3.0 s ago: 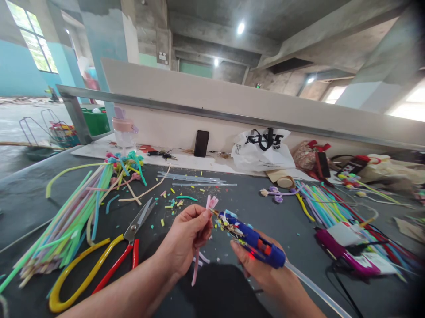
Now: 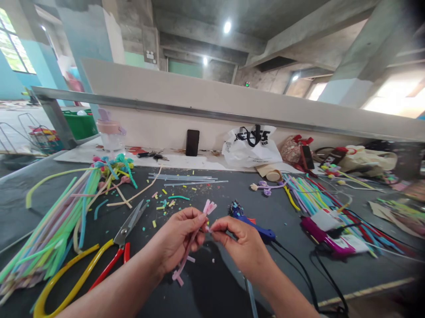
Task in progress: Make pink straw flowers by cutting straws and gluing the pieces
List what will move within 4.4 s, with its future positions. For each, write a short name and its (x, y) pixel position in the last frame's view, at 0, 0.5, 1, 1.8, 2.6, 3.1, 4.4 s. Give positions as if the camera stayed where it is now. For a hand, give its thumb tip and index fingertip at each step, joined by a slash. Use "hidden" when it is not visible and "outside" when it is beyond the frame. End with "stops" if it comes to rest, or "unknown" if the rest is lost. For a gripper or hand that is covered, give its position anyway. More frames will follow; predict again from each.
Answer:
pink straw flower with stem: (194, 237) (195, 237) (210, 238) (216, 236) stops
short pink straw piece: (209, 231) (210, 233) (224, 230) (222, 232) (219, 230) (218, 231) (222, 229)
left hand: (206, 216)/(203, 223) (210, 220)/(206, 225) (221, 234)/(209, 239) (221, 237)/(212, 240) (218, 234)/(206, 238) (220, 234)/(207, 240) (218, 232)/(209, 236)
right hand: (214, 233)/(210, 234) (215, 235)/(211, 240) (234, 223)/(232, 232) (236, 233)/(223, 237) (225, 233)/(221, 221) (222, 233)/(220, 224) (219, 234)/(217, 228)

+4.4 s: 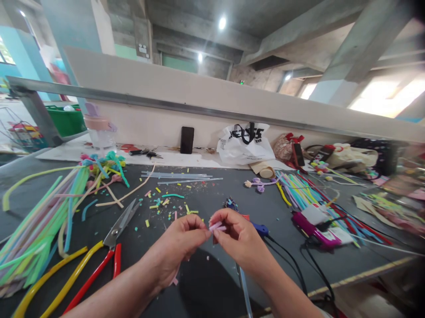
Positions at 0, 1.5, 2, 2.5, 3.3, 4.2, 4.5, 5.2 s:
pink straw flower with stem: (211, 231) (215, 256) (224, 256) (226, 259) (217, 260) (203, 277) (200, 279) (196, 279)
left hand: (213, 230)/(203, 234) (208, 219)/(209, 223) (208, 218)/(211, 225) (205, 218)/(200, 218) (214, 230)/(217, 232) (222, 243)/(221, 250) (223, 241)/(220, 255) (219, 241)/(222, 255)
right hand: (214, 232)/(211, 226) (209, 226)/(203, 233) (213, 226)/(209, 240) (210, 228)/(208, 241) (207, 230)/(206, 245) (216, 245)/(215, 235) (213, 241)/(213, 238) (217, 244)/(221, 241)

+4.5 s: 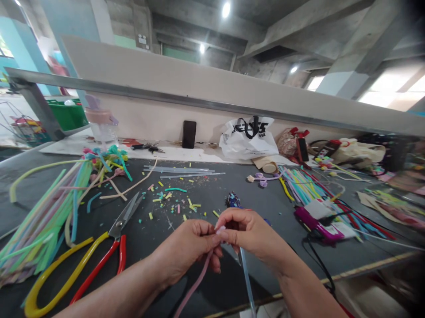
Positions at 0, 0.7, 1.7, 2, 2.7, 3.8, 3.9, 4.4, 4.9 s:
pink straw flower with stem: (204, 269) (200, 270) (201, 262) (184, 243) (174, 230) (182, 241) (181, 241) (186, 238) (184, 233)
blue hot glue gun: (234, 202) (234, 202) (234, 202) (234, 202) (234, 202) (244, 216) (243, 215) (259, 196) (239, 220)
left hand: (227, 234)/(223, 247) (223, 234)/(226, 247) (223, 235)/(223, 243) (203, 206)/(207, 209) (189, 192)/(193, 193) (208, 213)/(203, 219) (208, 213)/(202, 218) (206, 205)/(205, 213) (200, 198)/(198, 206)
right hand: (217, 234)/(217, 230) (222, 236)/(225, 234) (230, 216)/(222, 213) (231, 206)/(227, 205) (194, 245)/(188, 241) (256, 225)/(238, 204) (258, 229)/(242, 205) (249, 203)/(246, 201) (225, 225)/(230, 228)

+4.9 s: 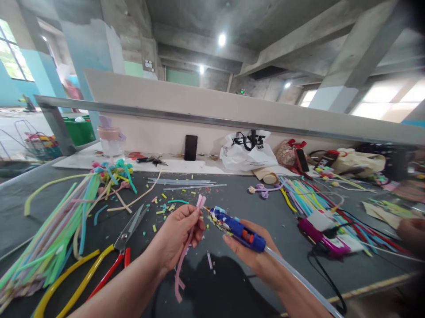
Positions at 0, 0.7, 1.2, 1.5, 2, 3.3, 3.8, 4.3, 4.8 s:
pink straw flower with stem: (187, 244) (186, 245) (187, 246) (186, 245) (183, 239) (187, 253) (207, 238) (211, 238) (213, 240)
blue hot glue gun: (238, 230) (234, 230) (234, 231) (236, 231) (245, 217) stops
short pink straw piece: (210, 261) (210, 261) (210, 261) (210, 261) (210, 261) (223, 233) (220, 232) stops
left hand: (201, 210)/(200, 217) (204, 211)/(202, 220) (203, 214)/(202, 222) (203, 212)/(201, 222) (198, 208)/(196, 213) (213, 224)/(205, 233) (216, 234)/(210, 245) (212, 239)/(212, 249) (214, 242)/(214, 253)
right hand: (226, 236)/(231, 239) (222, 234)/(232, 242) (222, 236)/(232, 242) (224, 236)/(233, 240) (249, 228)/(247, 219) (230, 233)/(227, 237) (230, 234)/(228, 241) stops

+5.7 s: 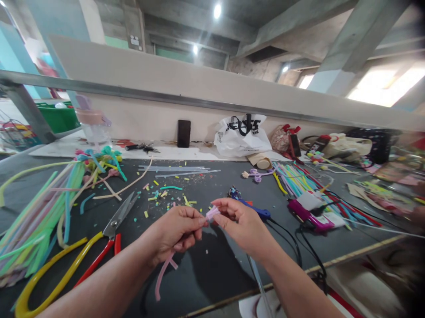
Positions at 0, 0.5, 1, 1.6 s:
pink straw flower with stem: (184, 237) (184, 237) (180, 242) (188, 247)
right hand: (214, 216)/(212, 205) (216, 211)/(214, 204) (214, 213)/(213, 220) (219, 204)/(215, 205)

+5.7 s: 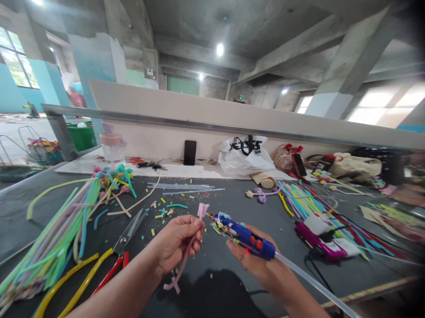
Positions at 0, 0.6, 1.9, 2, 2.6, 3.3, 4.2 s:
pink straw flower with stem: (189, 247) (180, 236) (191, 244) (192, 245) (193, 249) (194, 256) (194, 257)
blue hot glue gun: hidden (244, 236) (258, 239) stops
short pink straw piece: hidden hidden (202, 248) (205, 244) (210, 239) (218, 234) (217, 236)
left hand: (203, 222)/(200, 230) (190, 209)/(190, 213) (205, 223)/(202, 233) (205, 224)/(203, 233) (208, 228)/(205, 235) (212, 239)/(209, 247) (214, 247)/(210, 254)

